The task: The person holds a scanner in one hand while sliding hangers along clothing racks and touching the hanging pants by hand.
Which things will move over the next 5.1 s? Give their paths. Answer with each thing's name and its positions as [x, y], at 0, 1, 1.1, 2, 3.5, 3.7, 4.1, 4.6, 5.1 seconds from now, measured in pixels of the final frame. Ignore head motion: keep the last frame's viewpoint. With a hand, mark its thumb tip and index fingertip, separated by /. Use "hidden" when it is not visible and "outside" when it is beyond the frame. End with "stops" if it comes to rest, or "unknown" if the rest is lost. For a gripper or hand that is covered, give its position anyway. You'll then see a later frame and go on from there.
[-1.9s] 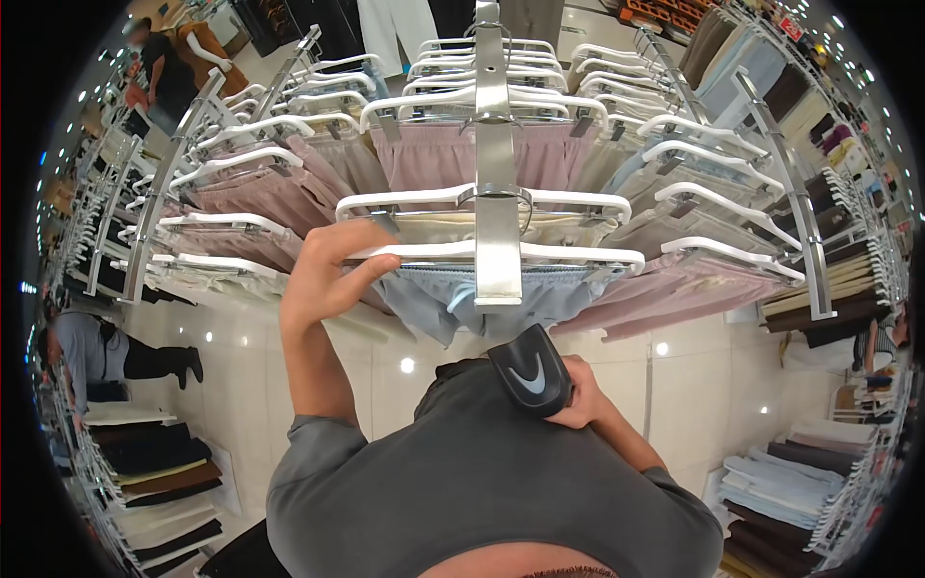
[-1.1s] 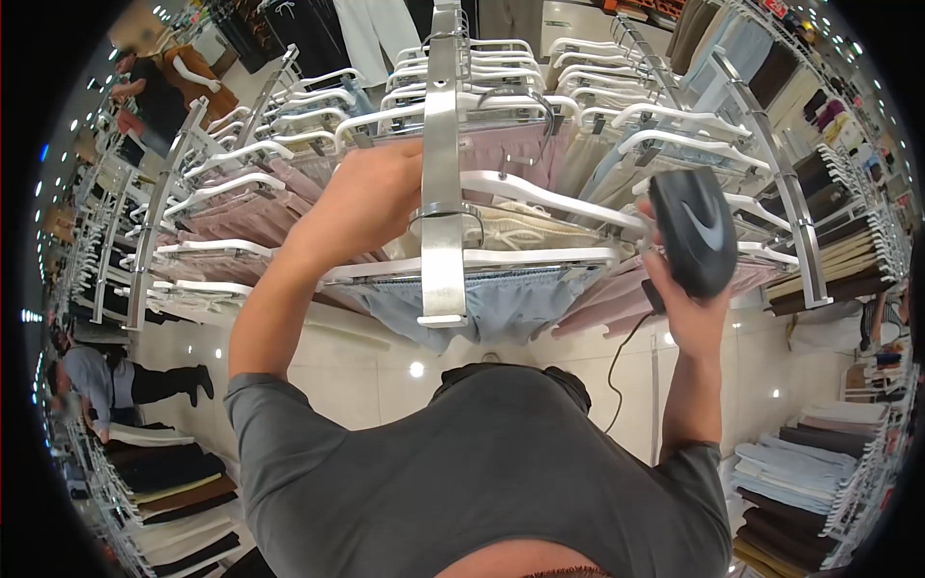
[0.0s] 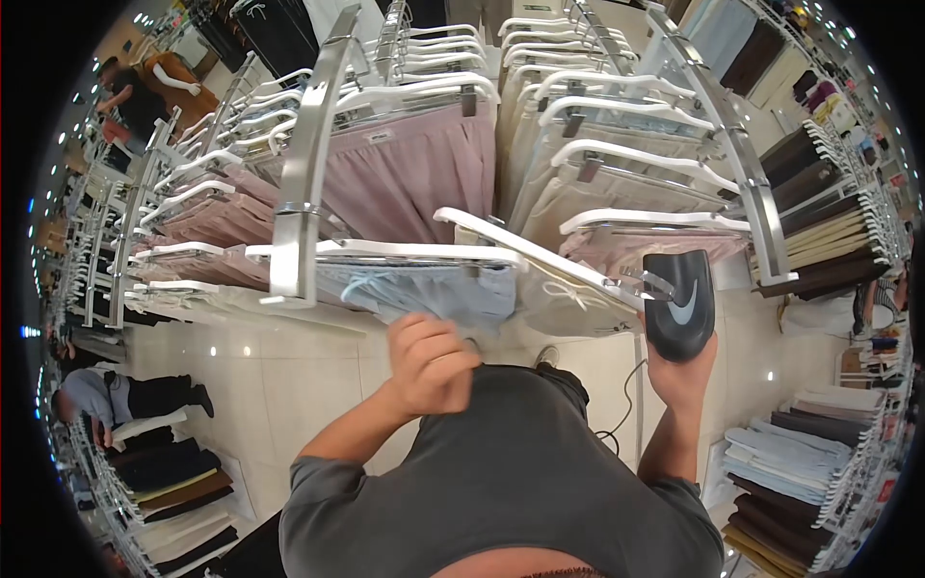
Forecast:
black handheld barcode scanner: [678, 303] [799, 334] [799, 342] [713, 397] [496, 354] [483, 355] [473, 357] [492, 362] [502, 363]
light blue drawstring pants on a hanger: [415, 293] [415, 293] [415, 293] [415, 293] [423, 259] [418, 244] [416, 233] stops
cream drawstring pants on a hanger: [567, 302] [632, 304] [643, 298] [619, 286] [650, 282] stops
left hand: [455, 353]/[469, 358] [693, 292]/[686, 275] [693, 281]/[687, 266] [660, 270]/[659, 258] [350, 199]/[382, 195] [356, 173]/[384, 171] [357, 165]/[377, 156] [451, 311]/[461, 309] [486, 367]/[495, 368]
right hand: [644, 323]/[656, 305] [770, 321]/[785, 307] [768, 326]/[782, 324] [721, 413]/[689, 388] [527, 390]/[480, 364] [511, 391]/[466, 363] [500, 397]/[458, 361] [528, 401]/[478, 375] [543, 398]/[492, 378]

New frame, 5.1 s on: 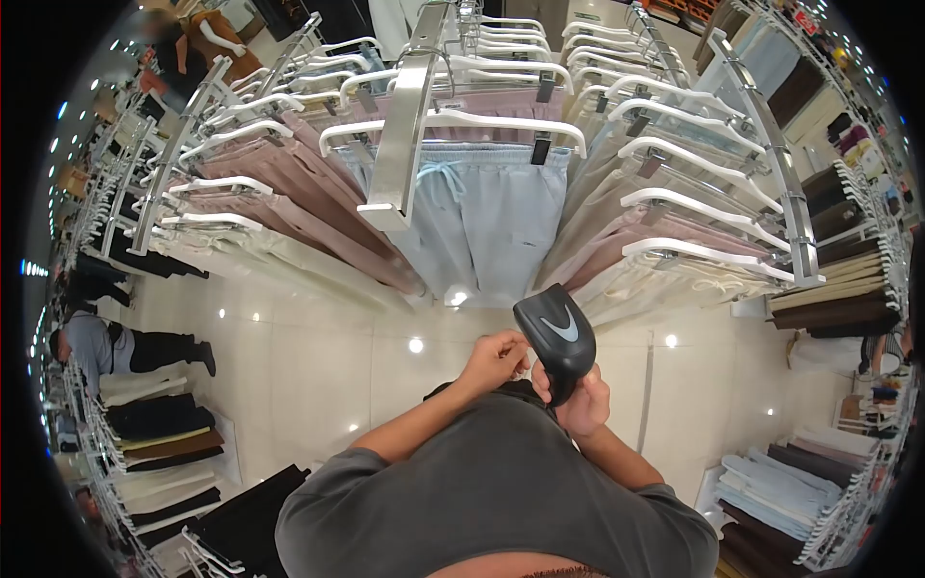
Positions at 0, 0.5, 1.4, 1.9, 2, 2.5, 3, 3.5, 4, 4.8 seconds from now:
black handheld barcode scanner: [556, 334] [536, 326] [329, 307] [292, 314] [288, 314] [284, 311] [338, 338] [442, 345] [450, 334] [421, 324]
light blue drawstring pants on a hanger: [470, 217] [470, 217] [470, 217] [470, 217] [470, 217] [470, 217] [470, 217] [470, 217] [470, 217] [465, 184]
pale green pants on a hanger: [275, 260] [275, 260] [275, 260] [260, 255] [265, 253] [269, 260] [349, 290] [456, 269] [472, 261] [447, 263]
left hand: [524, 346]/[532, 348] [506, 342]/[515, 343] [221, 265]/[224, 254] [182, 223]/[176, 213] [189, 224]/[183, 214] [184, 235]/[175, 228] [280, 250]/[273, 235] [417, 205]/[417, 191] [389, 207]/[386, 188] [371, 161]/[375, 158]
right hand: [594, 370]/[542, 348] [567, 367]/[522, 339] [335, 347]/[322, 312] [292, 351]/[290, 313] [288, 350]/[286, 313] [285, 352]/[283, 312] [333, 387]/[343, 330] [393, 367]/[403, 338] [426, 364]/[421, 334] [413, 363]/[415, 329]

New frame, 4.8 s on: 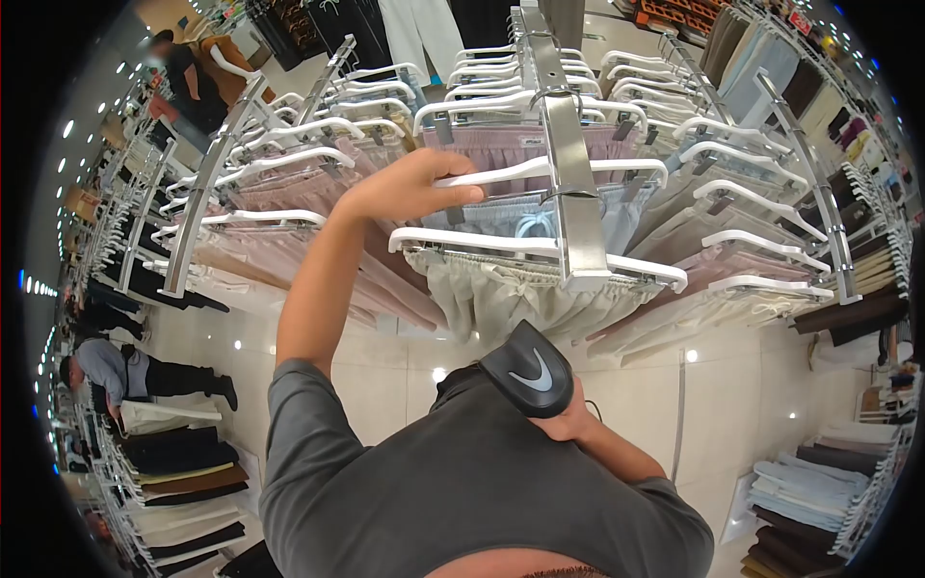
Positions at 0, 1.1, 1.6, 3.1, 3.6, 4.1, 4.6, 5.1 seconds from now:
black handheld barcode scanner: [529, 370] [431, 375] [341, 375] [307, 401] [285, 389] [247, 378] [224, 363] [213, 356]
light blue drawstring pants on a hanger: [530, 220] [432, 293] [327, 302] [314, 305] [321, 301] [310, 299] stops
off-white drawstring pants on a hanger: [224, 286] [224, 286] [224, 286] [224, 286] [224, 286] [224, 286] [224, 286] [200, 290]
left hand: [476, 201]/[472, 196] [375, 289]/[384, 281] [212, 289]/[219, 279] [208, 284]/[197, 266] [210, 283]/[204, 266] [192, 290]/[186, 272] [180, 298]/[179, 291] [150, 272]/[144, 265]
right hand: [522, 410]/[524, 375] [426, 414]/[426, 395] [333, 411]/[331, 373] [293, 425]/[300, 403] [275, 409]/[278, 397] [239, 396]/[242, 383] [217, 379]/[221, 366] [207, 373]/[211, 357]

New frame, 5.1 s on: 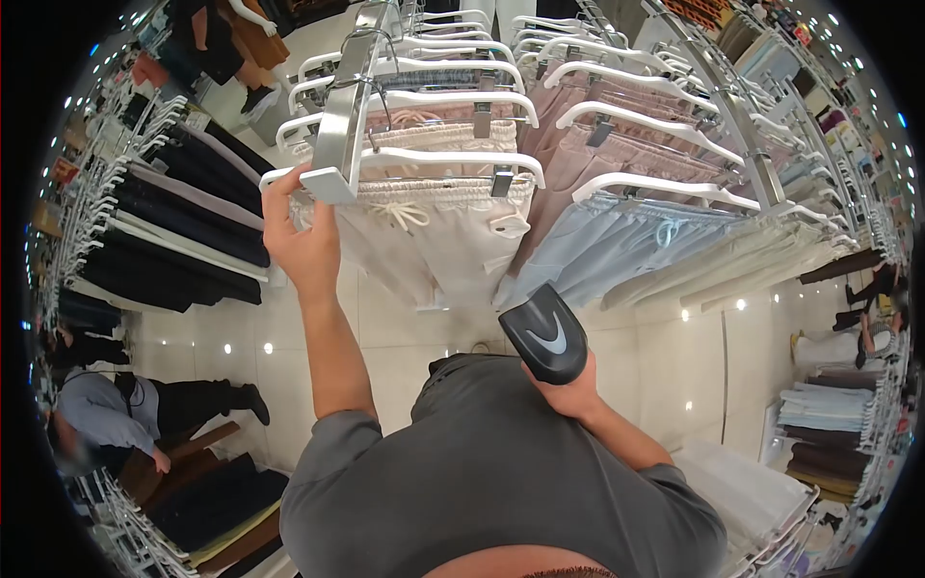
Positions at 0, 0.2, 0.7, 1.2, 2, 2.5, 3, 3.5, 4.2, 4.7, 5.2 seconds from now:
black handheld barcode scanner: [545, 334] [547, 333] [548, 339] [555, 365] [626, 355] [631, 346] [634, 335] [629, 326] [517, 351] [445, 365] [418, 367]
light blue drawstring pants on a hanger: [614, 243] [614, 243] [614, 243] [614, 243] [614, 243] [625, 210] [629, 214] [614, 228] [493, 252] [416, 256] [413, 248]
off-white drawstring pants on a hanger: [429, 231] [434, 232] [436, 247] [486, 277] [649, 288] [616, 261] stops
left hand: [325, 183]/[302, 167] [357, 177]/[334, 155] [341, 181]/[331, 168] [433, 226]/[447, 208] [684, 237]/[695, 221] [646, 174]/[640, 165] [667, 163]/[663, 184] [666, 182]/[663, 203] [403, 187]/[428, 210] [268, 213]/[306, 227] [277, 195]/[310, 207]
right hand: [521, 369]/[531, 338] [523, 369]/[532, 338] [524, 374]/[532, 349] [548, 393]/[550, 372] [633, 378]/[627, 347] [648, 369]/[632, 341] [647, 353]/[635, 328] [641, 345]/[631, 322] [536, 373]/[521, 348] [466, 388]/[448, 361] [432, 394]/[415, 360]

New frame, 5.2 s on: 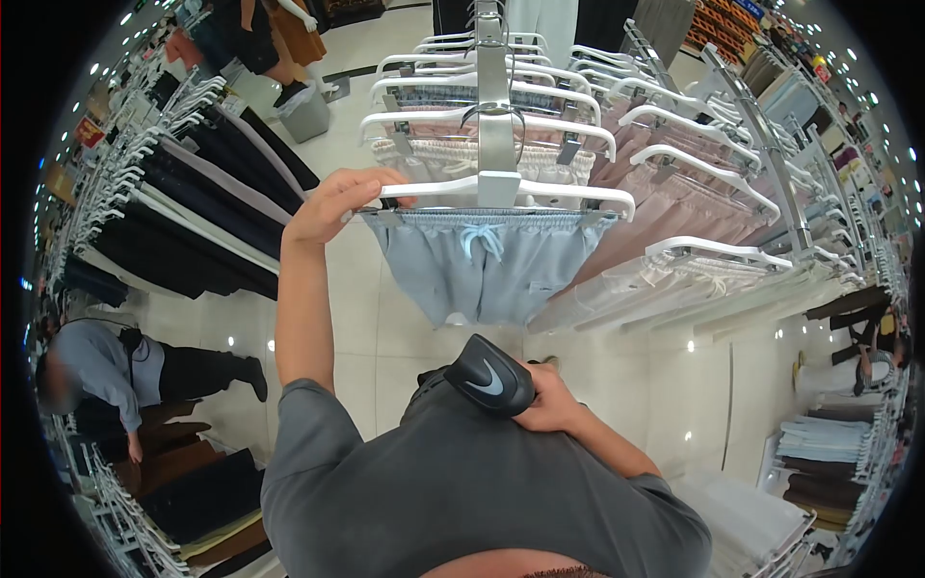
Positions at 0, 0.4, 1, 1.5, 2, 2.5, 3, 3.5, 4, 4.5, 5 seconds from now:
black handheld barcode scanner: [490, 376] [488, 364] [501, 347] [501, 351] [502, 349] [502, 346] [502, 341] [505, 341] [566, 338] [668, 348] [699, 364]
left hand: [375, 187]/[401, 205] [382, 230]/[381, 208] [406, 221]/[375, 194] [397, 217]/[355, 198] [401, 208]/[367, 189] [406, 202]/[385, 170] [409, 202]/[388, 174] [406, 203]/[384, 173] [454, 263]/[430, 243] [621, 333]/[622, 314] [663, 351]/[664, 337]
right hand: [501, 402]/[488, 369] [493, 395]/[485, 363] [494, 383]/[495, 357] [494, 388]/[495, 357] [496, 381]/[495, 367] [496, 379]/[496, 363] [496, 373]/[496, 359] [500, 376]/[502, 353] [550, 372]/[558, 355] [663, 386]/[657, 371] [697, 399]/[691, 382]

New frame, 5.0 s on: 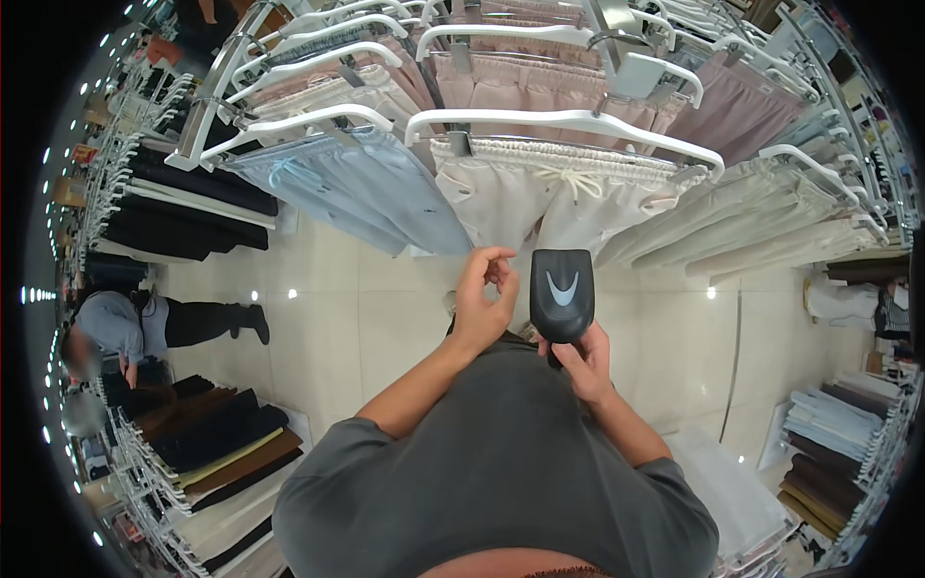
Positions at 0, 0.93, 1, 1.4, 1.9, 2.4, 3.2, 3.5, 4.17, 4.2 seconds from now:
black handheld barcode scanner: [562, 296] [565, 270] [565, 264] [542, 258] [528, 266] [540, 268] [613, 287] [669, 284] [722, 306] [722, 308]
off-white drawstring pants on a hanger: [549, 194] [567, 193] [569, 194] [562, 202] [561, 206] [556, 203] [547, 195] stops
left hand: [514, 275]/[510, 256] [542, 191]/[539, 179] [540, 189]/[539, 181] [537, 196]/[539, 193] [536, 195]/[534, 196] [537, 192]/[535, 195] [544, 208]/[554, 246] [592, 225]/[599, 259] [647, 242]/[649, 232] [648, 236]/[647, 223]
right hand: [551, 344]/[551, 319] [562, 317]/[560, 291] [562, 312]/[560, 285] [548, 302]/[542, 262] [536, 309]/[528, 277] [544, 310]/[537, 273] [625, 333]/[611, 293] [673, 329]/[664, 299] [725, 347]/[716, 321] [725, 348]/[716, 322]

